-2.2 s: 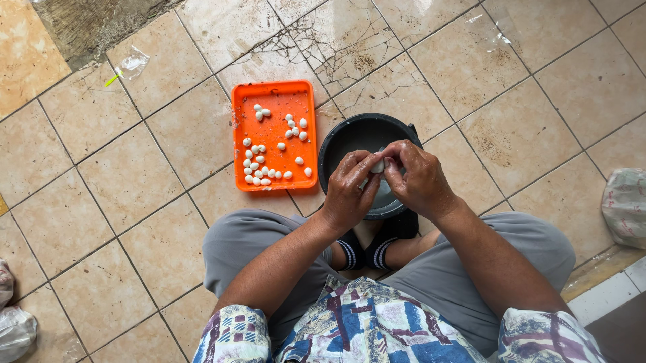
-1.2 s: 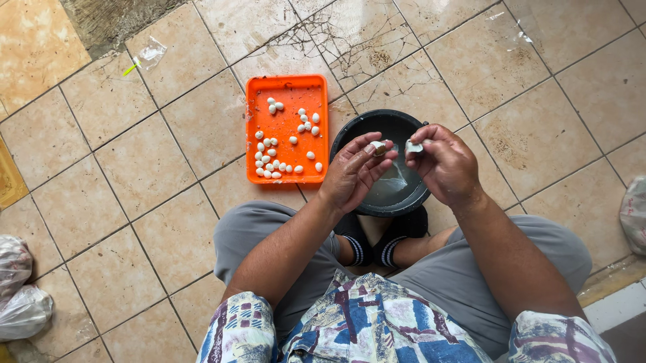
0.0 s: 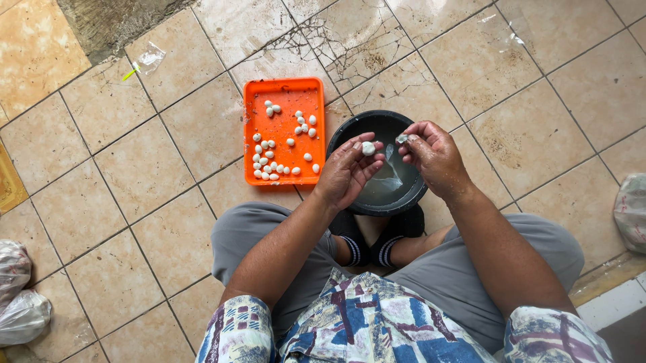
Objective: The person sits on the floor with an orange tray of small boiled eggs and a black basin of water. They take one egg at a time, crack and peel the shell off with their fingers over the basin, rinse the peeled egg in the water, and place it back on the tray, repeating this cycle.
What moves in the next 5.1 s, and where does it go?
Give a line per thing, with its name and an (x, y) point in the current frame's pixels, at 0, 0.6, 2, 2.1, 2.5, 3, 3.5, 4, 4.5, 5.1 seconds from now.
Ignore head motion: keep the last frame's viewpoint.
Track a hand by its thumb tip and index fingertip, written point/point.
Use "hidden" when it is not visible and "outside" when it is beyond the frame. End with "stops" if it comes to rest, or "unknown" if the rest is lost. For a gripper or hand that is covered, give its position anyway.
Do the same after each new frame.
small boiled quail egg: (368, 148) hidden hidden hidden hidden hidden (275, 115) stops
left hand: (360, 143)/(371, 134) (378, 164)/(381, 157) (384, 177)/(390, 166) (385, 172)/(393, 160) (340, 111)/(337, 106) (285, 111)/(277, 109) (387, 159)/(387, 138) (391, 169)/(396, 150) (391, 176)/(399, 157) (386, 173)/(397, 157)
right hand: (410, 137)/(404, 134) (415, 128)/(413, 127) (355, 167)/(351, 162) (359, 168)/(354, 163) (382, 173)/(378, 171) (381, 176)/(374, 174) (370, 171)/(368, 170) (360, 170)/(364, 164) (347, 184)/(344, 170) (349, 190)/(345, 186)

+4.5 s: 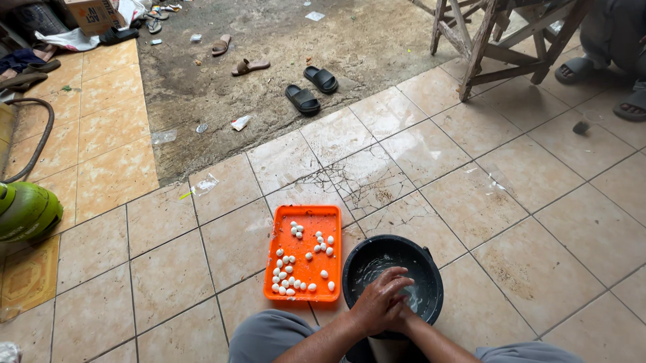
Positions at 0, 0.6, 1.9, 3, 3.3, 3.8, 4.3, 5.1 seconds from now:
small boiled quail egg: hidden hidden hidden (392, 270) (395, 269) (396, 265) (389, 272) (393, 284)
left hand: (403, 301)/(410, 283) (398, 298)/(407, 282) (398, 293)/(405, 279) (393, 282)/(391, 264) (396, 275)/(394, 261) (397, 273)/(395, 264) (384, 280)/(387, 269) (392, 293)/(392, 279)
right hand: (360, 307)/(358, 292) (363, 314)/(359, 310) (356, 300)/(358, 282) (400, 277)/(398, 271) (399, 273)/(397, 266) (401, 270)/(397, 262) (400, 281)/(397, 270) (400, 283)/(401, 276)

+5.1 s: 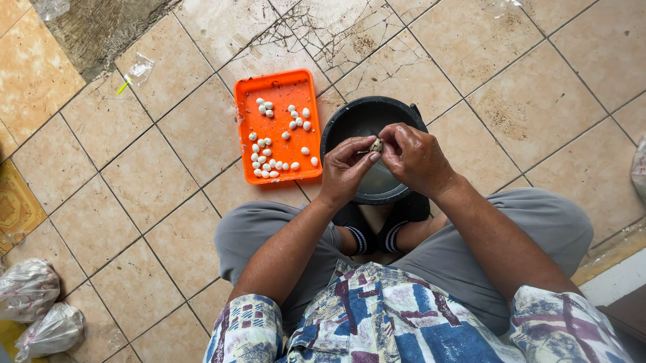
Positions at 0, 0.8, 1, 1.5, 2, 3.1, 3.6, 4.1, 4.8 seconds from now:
small boiled quail egg: (376, 146) (374, 142) (378, 148) (377, 145) (378, 140) (376, 143) (366, 137) (373, 146) (377, 146)
left hand: (377, 156)/(376, 140) (372, 150)/(376, 135) (380, 158)/(379, 142) (367, 153)/(374, 133) (378, 151)/(375, 129) (366, 152)/(371, 133) (359, 145)/(359, 127) (374, 158)/(371, 147) (377, 160)/(371, 136)
right hand: (385, 144)/(385, 136) (388, 143)/(387, 137) (386, 146)/(384, 141) (399, 133)/(395, 130) (384, 144)/(378, 135) (399, 139)/(395, 134) (394, 138)/(388, 134) (383, 145)/(374, 139) (393, 141)/(390, 133)

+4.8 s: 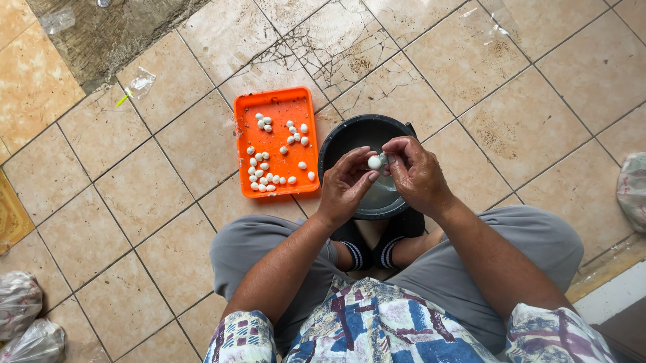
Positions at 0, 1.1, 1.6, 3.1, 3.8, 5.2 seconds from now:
left hand: (374, 176)/(368, 152) (371, 167)/(368, 162) (370, 169)/(365, 162) (371, 170)/(371, 161) (361, 154)/(370, 143) (358, 156)/(370, 148)
right hand: (389, 157)/(387, 150) (381, 163)/(378, 157) (378, 168)/(376, 162) (382, 166)/(382, 162) (407, 139)/(400, 138) (396, 148)/(391, 143)

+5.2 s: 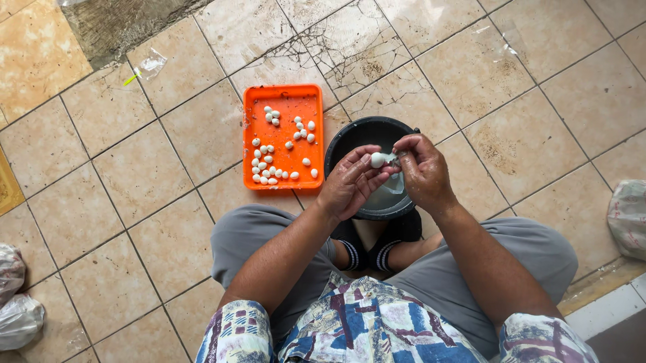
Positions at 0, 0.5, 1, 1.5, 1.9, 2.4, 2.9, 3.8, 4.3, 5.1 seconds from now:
small boiled quail egg: (378, 159) (374, 156) (376, 155) (364, 162) (305, 144) (287, 140) (271, 137) stops
left hand: (365, 156)/(377, 150) (363, 157)/(373, 144) (364, 158)/(375, 146) (369, 168)/(370, 150) (312, 140)/(309, 132) (316, 119)/(306, 109) (372, 177)/(371, 179) (384, 192)/(376, 187) (358, 146)/(368, 148) (376, 150)/(380, 145)
right hand: (402, 152)/(398, 147) (379, 162)/(380, 150) (393, 146)/(390, 146) (371, 165)/(370, 157) (385, 165)/(374, 154) (367, 155)/(367, 153) (371, 159)/(371, 156) (370, 172)/(369, 168) (381, 178)/(377, 163) (350, 180)/(351, 182)

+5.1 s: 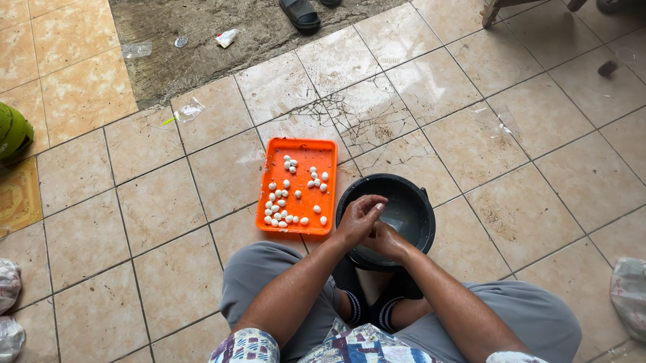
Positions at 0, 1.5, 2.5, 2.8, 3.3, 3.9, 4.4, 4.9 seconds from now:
left hand: (384, 205)/(388, 201) (383, 211)/(387, 207) (377, 216)/(382, 211) (383, 216)/(388, 211) stops
right hand: (357, 231)/(357, 233) (351, 220)/(343, 210) (351, 231)/(351, 225) (348, 235)/(345, 227) (350, 234)/(349, 229) (354, 235)/(353, 228) (348, 236)/(346, 227) (345, 225)/(341, 221)

